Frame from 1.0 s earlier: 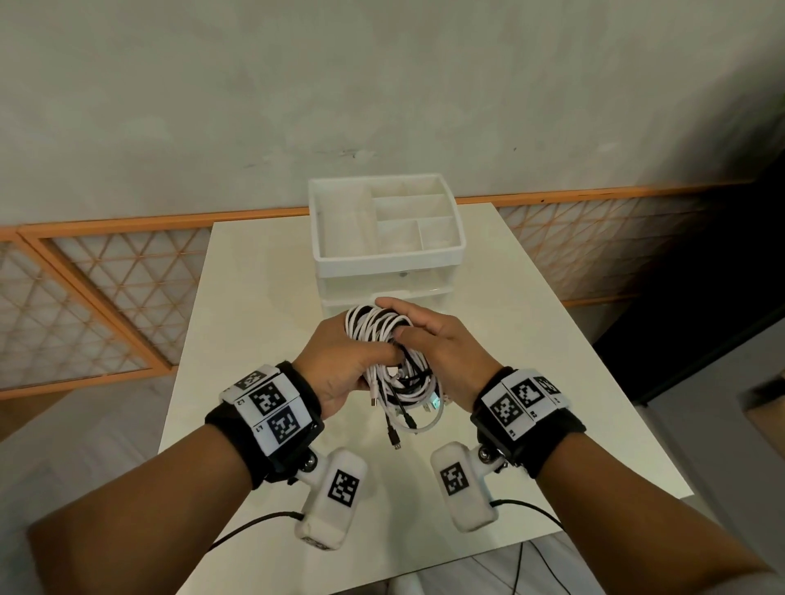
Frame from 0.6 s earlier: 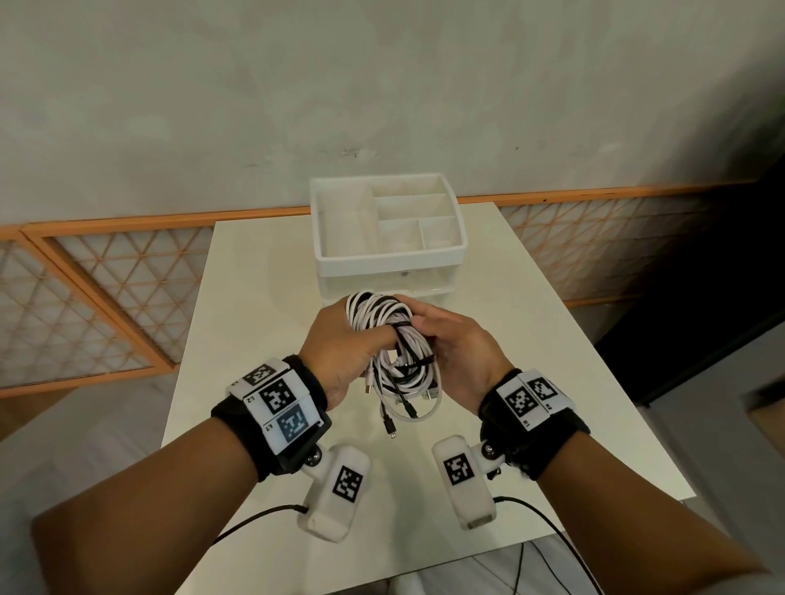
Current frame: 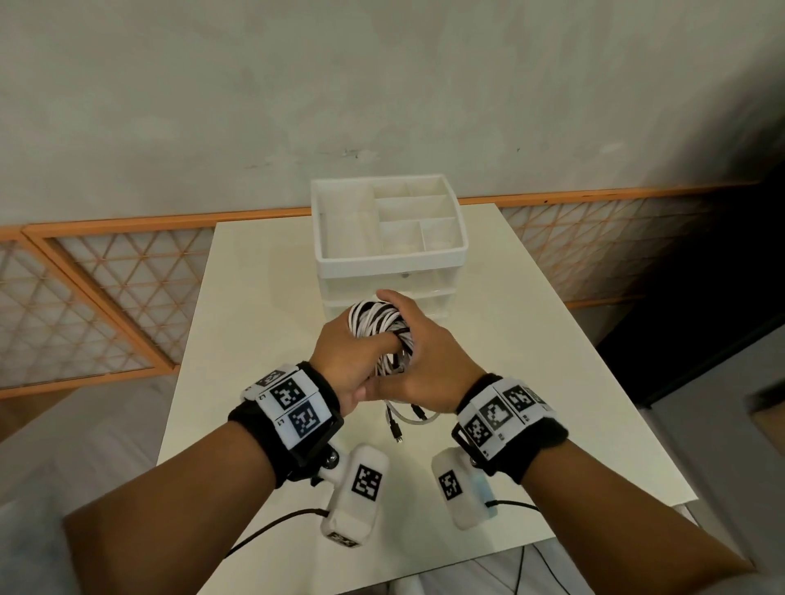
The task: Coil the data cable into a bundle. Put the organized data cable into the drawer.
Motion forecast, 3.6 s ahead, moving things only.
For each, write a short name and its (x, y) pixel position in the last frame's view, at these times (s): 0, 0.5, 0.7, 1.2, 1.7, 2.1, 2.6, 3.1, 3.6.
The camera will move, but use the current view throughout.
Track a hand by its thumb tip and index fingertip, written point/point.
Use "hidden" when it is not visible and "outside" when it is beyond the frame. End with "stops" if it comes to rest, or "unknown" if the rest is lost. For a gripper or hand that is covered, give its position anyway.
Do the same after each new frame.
black and white cable bundle: (383, 340) (385, 341) (392, 331) (446, 304) (462, 304) (425, 265) (378, 313) (398, 329) (396, 328)
clear plastic drawer: hidden hidden hidden (381, 314) (384, 317) (383, 328) (386, 336) stops
left hand: (396, 353)/(402, 325) (401, 353)/(402, 328) (405, 341)/(404, 316) (390, 291)/(394, 312) (408, 325)/(406, 336) (397, 354)/(383, 327) (375, 336)/(348, 285) (380, 326)/(379, 305) (380, 321)/(372, 315)
right hand: (359, 392)/(376, 293) (370, 381)/(380, 295) (376, 362)/(383, 301) (424, 312)/(441, 273) (439, 313)/(457, 272) (404, 281)/(416, 230) (374, 337)/(361, 288) (378, 339)/(383, 311) (376, 370)/(393, 320)

